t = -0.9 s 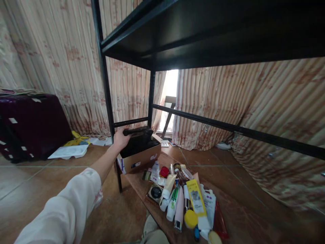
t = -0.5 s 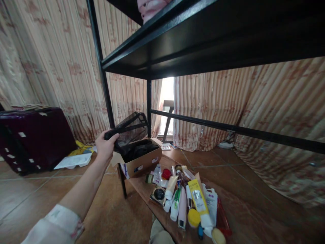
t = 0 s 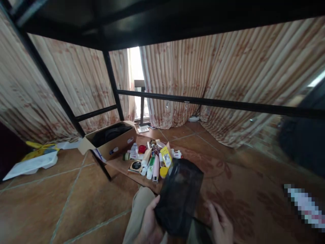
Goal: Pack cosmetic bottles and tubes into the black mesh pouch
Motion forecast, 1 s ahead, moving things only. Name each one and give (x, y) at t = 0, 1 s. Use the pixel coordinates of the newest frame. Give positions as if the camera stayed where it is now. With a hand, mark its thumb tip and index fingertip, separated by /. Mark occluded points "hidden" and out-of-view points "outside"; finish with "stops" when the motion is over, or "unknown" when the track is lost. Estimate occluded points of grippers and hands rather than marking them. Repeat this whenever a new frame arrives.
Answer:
black mesh pouch: (179, 197) (195, 218)
left hand: (162, 195)/(170, 194) (196, 228)/(188, 199)
right hand: (212, 208)/(207, 204) (204, 235)/(197, 233)

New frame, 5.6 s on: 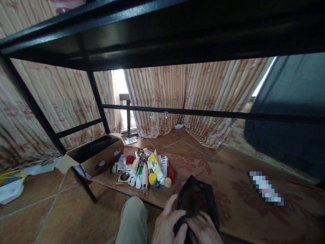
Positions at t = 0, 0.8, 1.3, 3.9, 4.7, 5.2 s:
black mesh pouch: (197, 205) (194, 197) (194, 196) (194, 173) (185, 159) (191, 161)
left hand: (183, 227)/(186, 215) (175, 211)/(182, 211) (176, 205)/(179, 205) (187, 181)/(186, 180) (178, 165)/(181, 161) (184, 161)/(186, 161)

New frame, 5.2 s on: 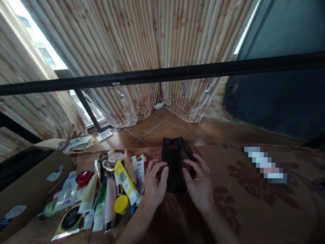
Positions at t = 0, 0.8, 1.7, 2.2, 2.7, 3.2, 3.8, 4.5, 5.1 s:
black mesh pouch: (176, 164) (175, 164) (177, 174) (178, 173) (176, 178) stops
left hand: (166, 169)/(168, 166) (160, 170)/(164, 167) (157, 176)/(162, 161) (163, 168)/(163, 167) (153, 170)/(157, 169) (158, 165)/(160, 169) (159, 165)/(161, 169) (162, 169)/(161, 157) (128, 157)/(129, 154)
right hand: (186, 169)/(184, 163) (189, 164)/(189, 162) (195, 168)/(191, 161) (188, 166)/(187, 163) (195, 167)/(193, 165) (190, 165)/(189, 163) (190, 165)/(189, 164) (185, 166)/(183, 161) (193, 161)/(191, 158)

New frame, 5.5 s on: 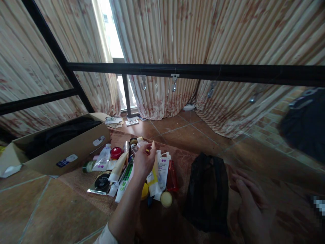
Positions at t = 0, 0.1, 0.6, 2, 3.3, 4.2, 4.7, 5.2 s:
red bottle with white pump: (172, 176) (172, 176) hidden (171, 168) (179, 167) (185, 174) (182, 174) (182, 174)
left hand: (155, 149)/(154, 146) (157, 150)/(157, 147) (183, 171)/(186, 162) (177, 173)/(179, 162) (185, 171)/(183, 163) (189, 163)/(191, 161) (177, 154)/(182, 152) (181, 156)/(182, 157)

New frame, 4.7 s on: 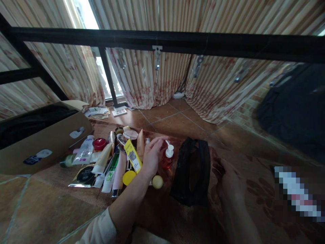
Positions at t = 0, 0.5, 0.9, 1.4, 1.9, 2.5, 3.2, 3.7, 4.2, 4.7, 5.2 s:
left hand: (163, 140)/(168, 138) (167, 142)/(168, 142) (166, 141)/(166, 142) (164, 141)/(165, 141) (164, 142)/(164, 139) (177, 154)/(171, 137) (176, 151)/(173, 137) (173, 152)/(172, 138) (171, 152)/(171, 136) (176, 151)/(172, 137) (174, 151)/(172, 138)

